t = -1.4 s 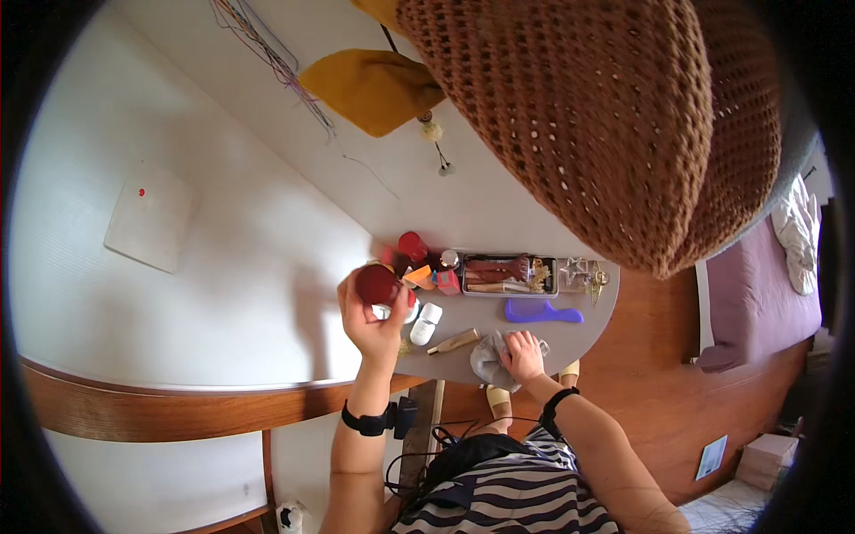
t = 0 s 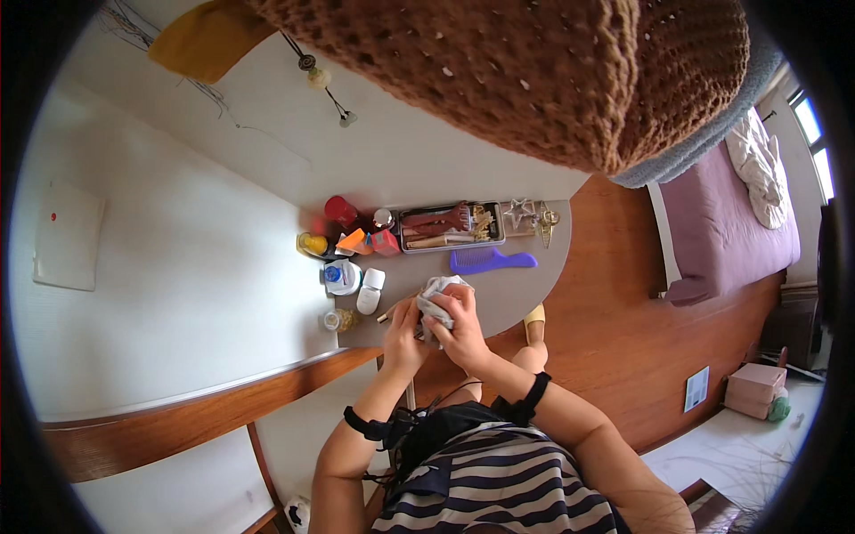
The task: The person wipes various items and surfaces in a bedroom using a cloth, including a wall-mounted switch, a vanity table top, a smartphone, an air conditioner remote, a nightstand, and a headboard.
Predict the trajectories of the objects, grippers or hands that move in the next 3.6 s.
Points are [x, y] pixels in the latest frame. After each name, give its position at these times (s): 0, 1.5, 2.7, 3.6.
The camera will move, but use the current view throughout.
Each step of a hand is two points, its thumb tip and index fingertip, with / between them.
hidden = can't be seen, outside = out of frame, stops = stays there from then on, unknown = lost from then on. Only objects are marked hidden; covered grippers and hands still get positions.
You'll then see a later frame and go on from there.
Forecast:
dark red bottle: hidden [290, 211] [315, 216] [314, 215]
left hand: [434, 327]/[421, 297] [309, 210]/[277, 206] [326, 220]/[305, 207] [409, 320]/[400, 307]
right hand: [435, 311]/[437, 296] [450, 325]/[446, 310] stops

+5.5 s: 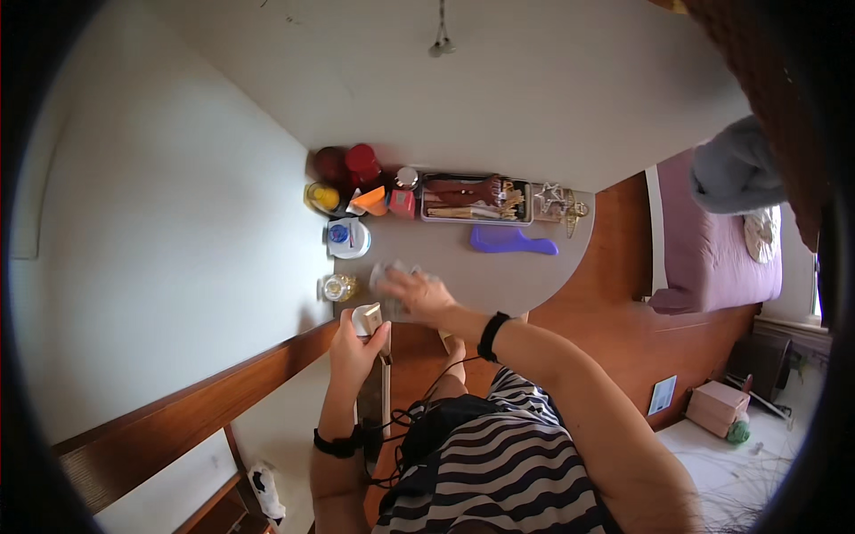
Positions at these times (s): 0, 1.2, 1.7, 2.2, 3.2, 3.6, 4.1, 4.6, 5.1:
gray cloth: [391, 284] [454, 290] [424, 320] [468, 306] [459, 300] stops
gold cosmetic tube: [373, 318] [390, 298] [393, 285] [410, 251] [416, 263] [416, 263] [418, 253] [372, 224] [366, 222]
white roll-on bottle: [359, 320] [398, 301] [410, 289] [412, 250] [414, 235] [422, 254] [432, 238] stops
left hand: [387, 324]/[367, 314] [401, 303]/[381, 293] [405, 293]/[384, 279] [417, 257]/[390, 248] [384, 256]/[367, 241] [389, 288]/[376, 264] [420, 265]/[408, 252] [374, 226]/[364, 221] [357, 214]/[350, 210]
right hand: [407, 304]/[389, 277] [482, 317]/[478, 282] [438, 345]/[426, 321] [479, 306]/[470, 280] [471, 302]/[467, 270] stops

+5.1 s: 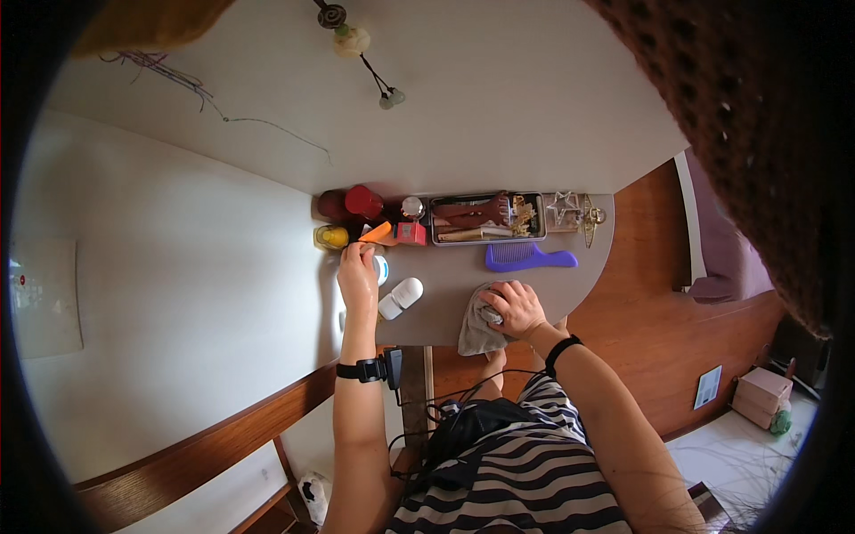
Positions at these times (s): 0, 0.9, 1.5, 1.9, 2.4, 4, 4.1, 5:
gray cloth: [481, 320] [481, 320] [481, 321] [481, 321] [481, 321] [479, 321] [480, 321] [379, 304]
white roll-on bottle: [401, 298] [401, 298] [413, 285] [397, 258] stops
glass perfume bottle: [343, 320] [343, 320] [343, 320] [343, 320] [343, 320] [364, 315] [365, 313] [353, 394]
left hand: [370, 248]/[363, 244] [392, 282]/[383, 267] [411, 298]/[406, 275] [398, 261]/[382, 248] [405, 263]/[387, 251] [367, 323]/[352, 306] [367, 322]/[352, 305] [368, 405]/[349, 393]
right hand: [493, 321]/[483, 292] [494, 320]/[485, 291] [493, 320]/[484, 291] [492, 320]/[484, 291] [492, 320]/[484, 291] [494, 318]/[486, 291] [495, 318]/[486, 291] [382, 330]/[367, 297]

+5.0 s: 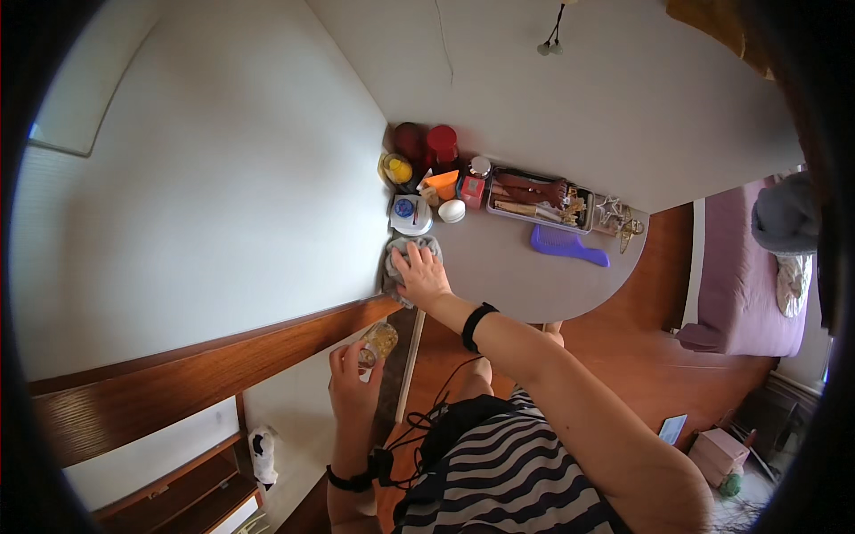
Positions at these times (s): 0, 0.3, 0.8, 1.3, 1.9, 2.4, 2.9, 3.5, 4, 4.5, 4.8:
gray cloth: [406, 260] [401, 293] [506, 295] [526, 290] [589, 290] [590, 290] [526, 308] [421, 297] [436, 326] [465, 333] [423, 342]
glass perfume bottle: [375, 343] [379, 330] [392, 272] [398, 257] stops
left hand: [379, 362]/[363, 344] [379, 348]/[364, 327] [391, 281]/[379, 265] [393, 260]/[381, 242] [394, 257]/[384, 233] [396, 255]/[386, 233] [406, 289]/[389, 264] [373, 353]/[351, 331] [391, 346]/[373, 321] [444, 309]/[438, 291] [387, 322]/[385, 304]
right hand: [401, 289]/[396, 250] [412, 332]/[392, 303] [516, 312]/[507, 286] [526, 308]/[530, 278] [579, 304]/[605, 288] [579, 293]/[609, 290] [520, 310]/[548, 309] [410, 300]/[415, 302] [420, 303]/[432, 294] [471, 311]/[467, 307] [423, 342]/[415, 314]

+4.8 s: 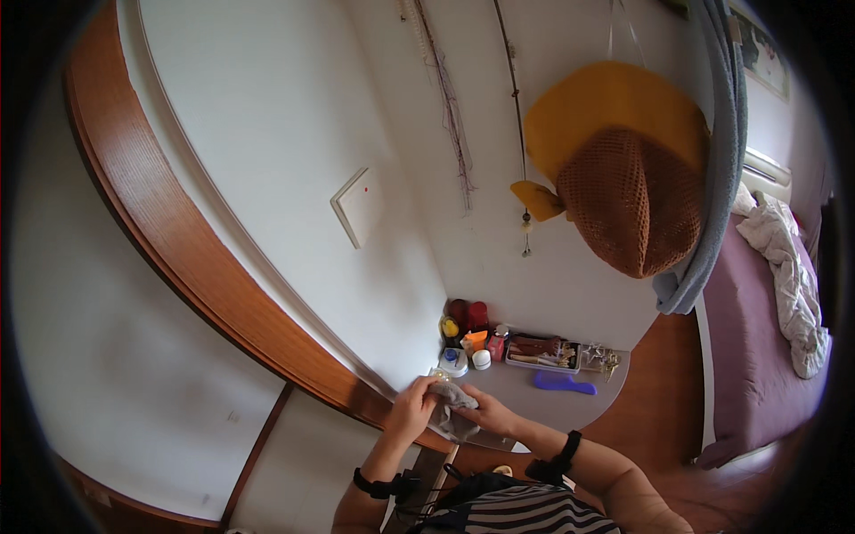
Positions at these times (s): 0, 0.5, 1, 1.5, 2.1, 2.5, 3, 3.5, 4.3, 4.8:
gray cloth: [453, 409] [333, 349] [313, 290] [297, 245] [399, 291] [398, 170] [386, 177] [395, 182] [384, 272] [373, 279]
left hand: [435, 391]/[436, 378] [317, 368]/[286, 355] [317, 367]/[290, 358] [319, 367]/[290, 359] [319, 367]/[297, 358] [320, 368]/[299, 359] [322, 367]/[302, 359] [319, 368]/[299, 359] stops
right hand: [453, 409]/[451, 395] [358, 359]/[324, 328] [309, 288]/[324, 233] [292, 253]/[306, 196] [408, 264]/[415, 250] [397, 142]/[398, 153] [377, 166]/[369, 153] [380, 159]/[373, 148] [379, 290]/[384, 256] [377, 292]/[368, 262]

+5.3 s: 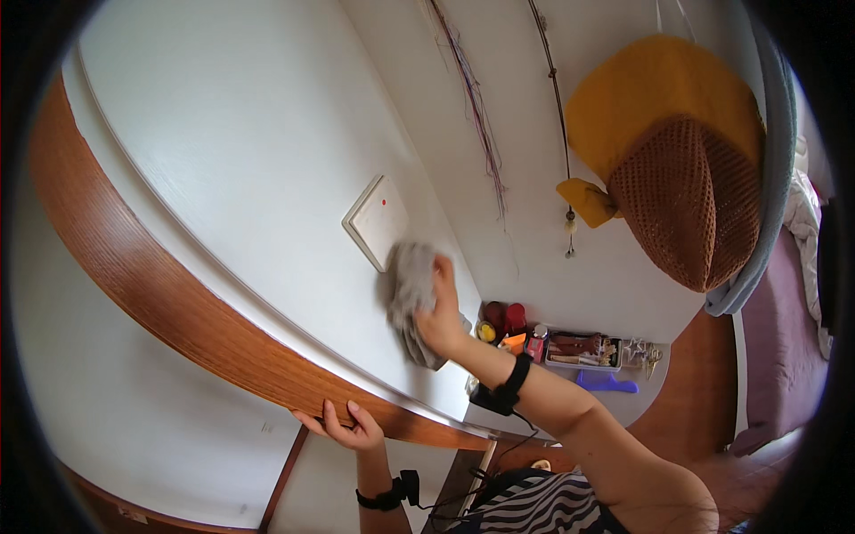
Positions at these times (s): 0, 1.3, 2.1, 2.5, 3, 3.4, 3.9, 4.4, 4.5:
gray cloth: [412, 296] [427, 218] [372, 361] [230, 250] [446, 391] [404, 373] [369, 358] [427, 428] [451, 425]
right hand: [418, 297]/[412, 262] [429, 198]/[427, 189] [379, 373]/[365, 349] [250, 293]/[243, 226] [446, 361]/[470, 355] [408, 376]/[422, 340] [377, 371]/[383, 339] [430, 409]/[438, 403] [446, 403]/[441, 409]

